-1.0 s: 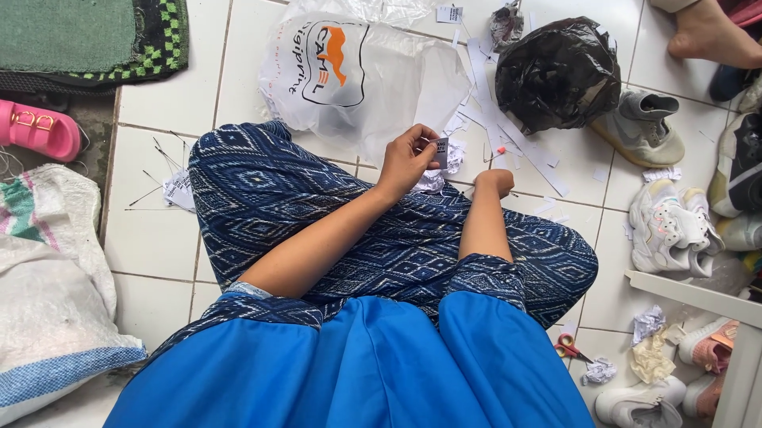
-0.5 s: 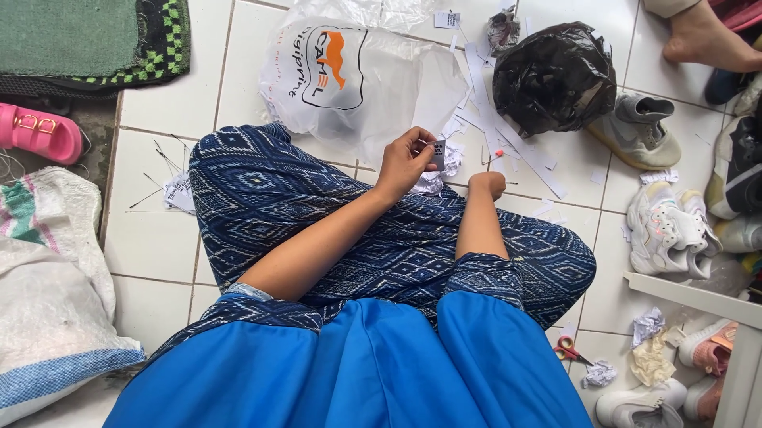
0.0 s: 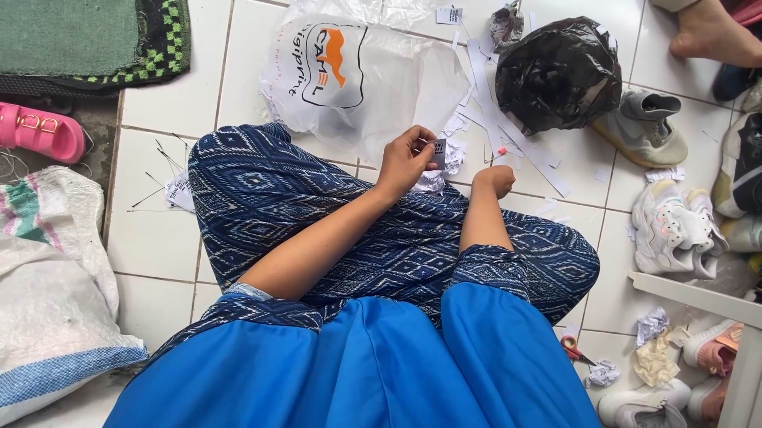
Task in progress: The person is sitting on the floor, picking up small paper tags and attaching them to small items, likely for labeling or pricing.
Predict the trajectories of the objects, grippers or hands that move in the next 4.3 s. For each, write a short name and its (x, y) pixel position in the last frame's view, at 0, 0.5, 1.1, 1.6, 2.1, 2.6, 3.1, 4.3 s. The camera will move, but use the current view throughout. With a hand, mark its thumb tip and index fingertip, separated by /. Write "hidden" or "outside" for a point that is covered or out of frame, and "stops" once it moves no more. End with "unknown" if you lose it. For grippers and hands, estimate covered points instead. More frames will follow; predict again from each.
thin black tag fastener string: hidden (491, 162) (466, 163) (456, 167) stops
left hand: (432, 146)/(435, 140) (432, 147)/(435, 141) (434, 148)/(438, 146) (438, 151)/(440, 149) (440, 151)/(441, 148) (441, 153)/(443, 151) stops
right hand: (500, 178)/(495, 176) (500, 164)/(510, 165) (469, 159)/(465, 160) (466, 163)/(453, 165) (458, 166)/(450, 171) (456, 172)/(454, 165) (460, 168)/(450, 167) (461, 167)/(451, 169)

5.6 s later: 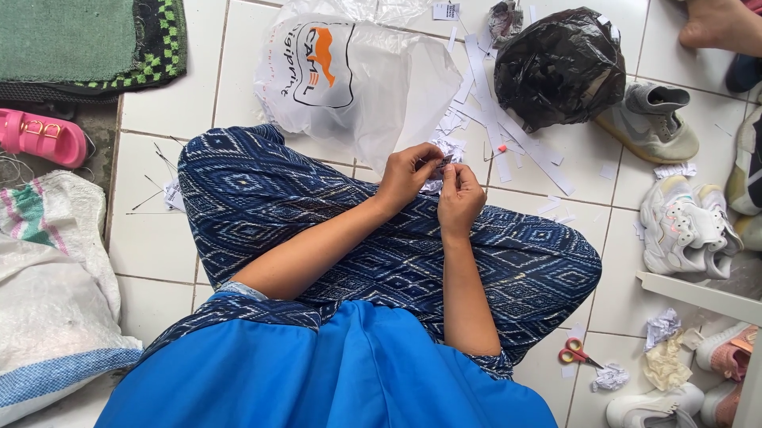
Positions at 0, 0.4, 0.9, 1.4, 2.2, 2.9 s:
small printed paper tag: (438, 170) (437, 171) (439, 170) (443, 172) (444, 175) (455, 185)
left hand: (439, 159)/(444, 156) (439, 159)/(444, 157) (442, 159)/(446, 157) (443, 160)/(450, 151) (444, 159)/(445, 161) (427, 130)/(428, 133)
right hand: (452, 167)/(441, 172) (451, 166)/(440, 171) (454, 165)/(446, 168) (454, 163)/(449, 166) (448, 168)/(452, 158) (463, 172)/(457, 169)

